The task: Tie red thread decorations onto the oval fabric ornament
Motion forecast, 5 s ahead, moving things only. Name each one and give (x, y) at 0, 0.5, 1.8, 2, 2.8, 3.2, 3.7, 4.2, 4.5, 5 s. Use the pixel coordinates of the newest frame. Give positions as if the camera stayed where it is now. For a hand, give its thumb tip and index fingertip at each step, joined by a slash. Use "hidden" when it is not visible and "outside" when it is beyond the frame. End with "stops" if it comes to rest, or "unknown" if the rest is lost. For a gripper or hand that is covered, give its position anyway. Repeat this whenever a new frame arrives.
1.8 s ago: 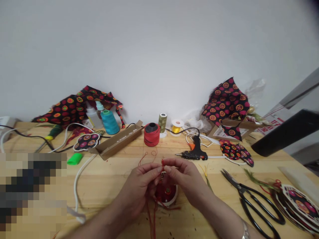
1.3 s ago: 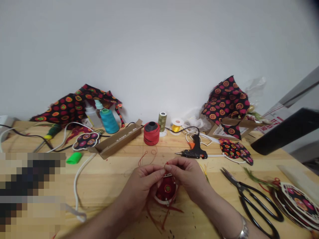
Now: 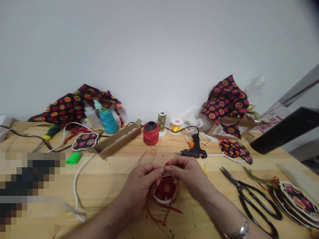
left hand: (166, 168)/(167, 175) (167, 169)/(168, 169) (170, 173)/(171, 177) (169, 177)/(172, 179) (160, 166)/(163, 175) (140, 155)/(141, 155) (166, 173)/(169, 161) (167, 170)/(170, 173) stops
right hand: (163, 168)/(165, 168) (167, 166)/(168, 167) (171, 160)/(171, 165) (170, 160)/(172, 162) (171, 159)/(174, 162) (171, 161)/(174, 165) (165, 167)/(169, 170) stops

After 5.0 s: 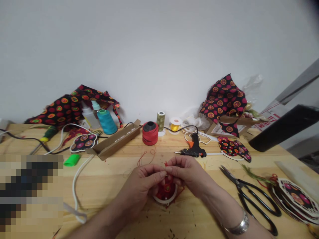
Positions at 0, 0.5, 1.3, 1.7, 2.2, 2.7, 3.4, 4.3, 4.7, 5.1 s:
knotted red cord: (166, 165) (163, 163) (157, 161) (157, 160) (162, 162) stops
left hand: (169, 171)/(170, 176) (164, 167)/(165, 171) (160, 162)/(159, 165) (159, 162)/(156, 164) (163, 166)/(165, 168) (164, 165)/(165, 168) (162, 164)/(163, 165) stops
right hand: (164, 167)/(166, 171) (166, 162)/(166, 172) (156, 196)/(158, 209) (174, 223)/outside (171, 161)/(170, 163) (166, 170)/(166, 161) (167, 175)/(166, 158) (162, 169)/(163, 173) (166, 166)/(166, 172) (167, 165)/(166, 171)

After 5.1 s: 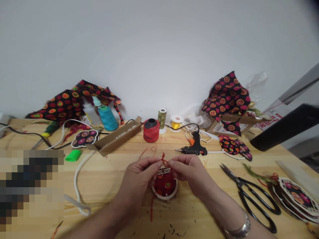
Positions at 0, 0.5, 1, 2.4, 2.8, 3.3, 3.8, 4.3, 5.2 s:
right hand: (168, 162)/(167, 168) (168, 162)/(166, 170) (168, 162)/(165, 170) (168, 159)/(169, 170) (169, 157)/(170, 165) (167, 160)/(168, 163) (166, 160)/(169, 165) (168, 158)/(171, 163) (162, 182)/(158, 189)

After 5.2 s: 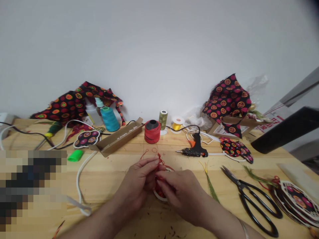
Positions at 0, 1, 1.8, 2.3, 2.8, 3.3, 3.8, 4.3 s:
knotted red cord: (159, 160) (166, 165) (169, 166) (168, 166) (168, 164) (169, 163) (170, 163) (172, 162)
left hand: (162, 163)/(161, 163) (170, 168)/(171, 169) (171, 169)/(174, 171) (171, 169)/(174, 170) (170, 167)/(171, 171) (169, 168)/(172, 171) (168, 166)/(170, 169) (172, 174)/(175, 177)
right hand: (163, 183)/(159, 190) (166, 165)/(167, 165) (169, 163)/(171, 167) (167, 163)/(169, 168) (166, 167)/(169, 167) (170, 164)/(171, 168) (173, 159)/(172, 164) (173, 159)/(173, 165)

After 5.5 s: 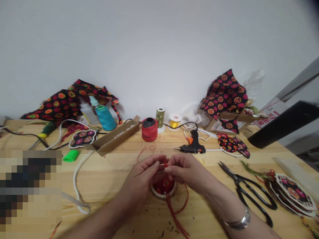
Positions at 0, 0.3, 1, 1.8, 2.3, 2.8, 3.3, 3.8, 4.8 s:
knotted red cord: (166, 163) (166, 162) (165, 162) (165, 162) (164, 161) (159, 159) (157, 157) (160, 159) (164, 162)
left hand: (163, 162)/(168, 157) (167, 165)/(173, 159) (168, 167)/(169, 170) (167, 168)/(170, 170) (166, 164)/(167, 167) (161, 160)/(159, 166) (159, 159)/(155, 165) (162, 161)/(161, 165) (169, 166)/(170, 164)
right hand: (163, 169)/(169, 173) (165, 165)/(169, 170) (164, 165)/(168, 166) (163, 164)/(167, 164) (165, 155)/(167, 168) (162, 169)/(162, 179) (156, 194)/(157, 201) (164, 159)/(165, 158) (164, 159)/(166, 162)

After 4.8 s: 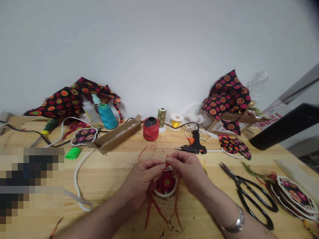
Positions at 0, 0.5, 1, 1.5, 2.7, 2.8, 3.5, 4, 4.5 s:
knotted red cord: (166, 161) (167, 161) (165, 160) (167, 159) (169, 159) (169, 159) (172, 158) (173, 158) (167, 158)
left hand: (171, 165)/(171, 164) (170, 165)/(171, 165) (167, 163)/(169, 163) (168, 164)/(168, 167) (168, 166)/(161, 178) (170, 167)/(165, 178) (171, 172)/(169, 183) (152, 155)/(156, 165) (165, 164)/(167, 156)
right hand: (166, 159)/(168, 162) (166, 159)/(168, 161) (165, 159)/(164, 161) (163, 162)/(167, 163) (170, 158)/(169, 160) (170, 158)/(169, 160) (171, 156)/(173, 161) (174, 158)/(176, 161) (166, 162)/(169, 164)

